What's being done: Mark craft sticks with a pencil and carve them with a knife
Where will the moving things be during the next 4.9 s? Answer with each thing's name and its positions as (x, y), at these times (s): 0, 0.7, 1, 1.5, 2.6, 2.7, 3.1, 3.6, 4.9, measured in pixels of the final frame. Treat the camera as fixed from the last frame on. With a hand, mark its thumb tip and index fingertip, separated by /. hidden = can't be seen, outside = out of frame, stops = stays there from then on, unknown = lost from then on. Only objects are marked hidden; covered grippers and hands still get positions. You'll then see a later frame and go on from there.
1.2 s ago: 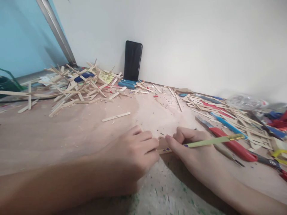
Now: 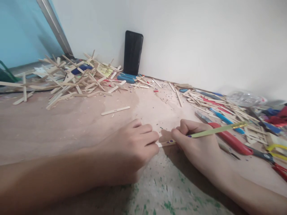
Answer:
yellow-green pencil: (208, 133) (205, 133) (206, 133) (210, 137) (204, 134) stops
right hand: (174, 132)/(189, 144) (173, 132)/(191, 143) (172, 132)/(190, 144) (171, 131)/(188, 147) (168, 131)/(181, 146) stops

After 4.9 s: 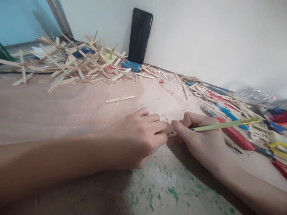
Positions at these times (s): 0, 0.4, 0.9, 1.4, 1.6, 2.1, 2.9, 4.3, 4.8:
yellow-green pencil: (214, 127) (214, 127) (216, 128) (219, 127) (219, 127) (221, 127) (219, 126) stops
right hand: (175, 122)/(188, 139) (174, 121)/(188, 138) (176, 124)/(190, 138) (179, 125)/(192, 139) (179, 125)/(193, 139) (181, 125)/(194, 138) (179, 125)/(193, 137) (175, 124)/(187, 138) (178, 125)/(190, 139)

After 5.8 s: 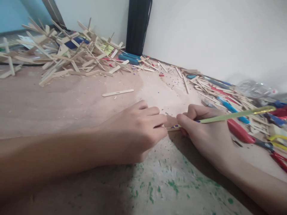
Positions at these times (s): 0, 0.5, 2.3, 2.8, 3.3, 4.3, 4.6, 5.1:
yellow-green pencil: (222, 118) (228, 118) (223, 130) (215, 126) (208, 124) (210, 121) (214, 116) (212, 120)
wooden craft stick: (171, 129) (173, 131) (158, 126) (154, 122) (151, 119) (157, 126) (154, 123) (160, 136)
wooden craft stick: hidden hidden hidden hidden hidden hidden (173, 110) (170, 105)
left hand: (153, 133)/(153, 139) (158, 132)/(160, 134) (146, 129)/(145, 130) unknown
right hand: (179, 117)/(194, 130) (182, 114)/(200, 129) (189, 108)/(184, 130) unknown

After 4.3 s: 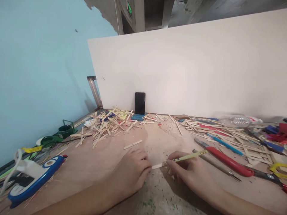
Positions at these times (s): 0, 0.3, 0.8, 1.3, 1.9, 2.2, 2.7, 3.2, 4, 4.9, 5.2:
yellow-green pencil: (186, 157) (187, 153) (185, 156) (187, 161) (182, 161) (181, 162) (182, 162) (181, 161) stops
wooden craft stick: (157, 166) (156, 164) (162, 175) (158, 171) stops
left hand: (150, 166)/(149, 174) (149, 165)/(148, 172) (153, 172)/(153, 180) (152, 170)/(154, 177) (152, 170)/(155, 177) (152, 169)/(154, 178) (152, 168)/(154, 176) (153, 169)/(155, 176) stops
right hand: (167, 159)/(168, 167) (170, 152)/(169, 158) (168, 155)/(167, 159) (166, 163)/(165, 168) (166, 170)/(165, 171) (165, 169)/(165, 171) (164, 168)/(164, 172) (163, 167)/(163, 171) stops

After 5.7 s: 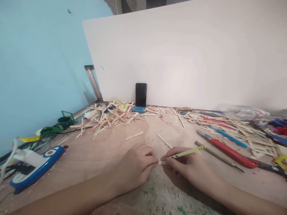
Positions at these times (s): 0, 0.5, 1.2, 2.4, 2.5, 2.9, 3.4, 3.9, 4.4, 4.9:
yellow-green pencil: (183, 154) (183, 154) (183, 154) (184, 153) (183, 153) (183, 153) (183, 153) (183, 153) (189, 147) (188, 148)
right hand: (165, 158)/(164, 163) (165, 157)/(163, 164) (165, 158)/(164, 164) (165, 158)/(164, 164) (165, 157)/(163, 163) (165, 159)/(164, 164) (165, 158)/(164, 164) (165, 158)/(164, 162) (169, 149)/(170, 154) (166, 149)/(168, 156)

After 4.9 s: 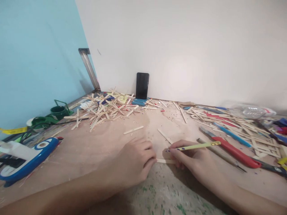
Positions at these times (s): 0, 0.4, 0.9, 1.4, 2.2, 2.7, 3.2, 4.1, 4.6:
yellow-green pencil: (193, 147) (194, 148) (193, 150) (193, 149) (201, 155) (198, 164) (198, 163) (198, 162) (194, 167)
wooden craft stick: (163, 161) (162, 158) (161, 159) (160, 158) (163, 163) (165, 158) (165, 158) (159, 142) (170, 99)
left hand: (155, 158)/(153, 163) (155, 156)/(152, 162) (153, 156)/(152, 162) (153, 156)/(151, 163) (154, 157)/(155, 163) (161, 156)/(166, 167) (159, 157)/(163, 166) (155, 142)/(157, 144) (168, 99)/(168, 96)
right hand: (169, 147)/(170, 153) (170, 150)/(169, 156) (170, 151)/(168, 156) (166, 147)/(169, 152) (173, 145)/(169, 147) (169, 155)/(171, 170) (169, 155)/(173, 172) (172, 149)/(171, 162) (173, 154)/(172, 169)

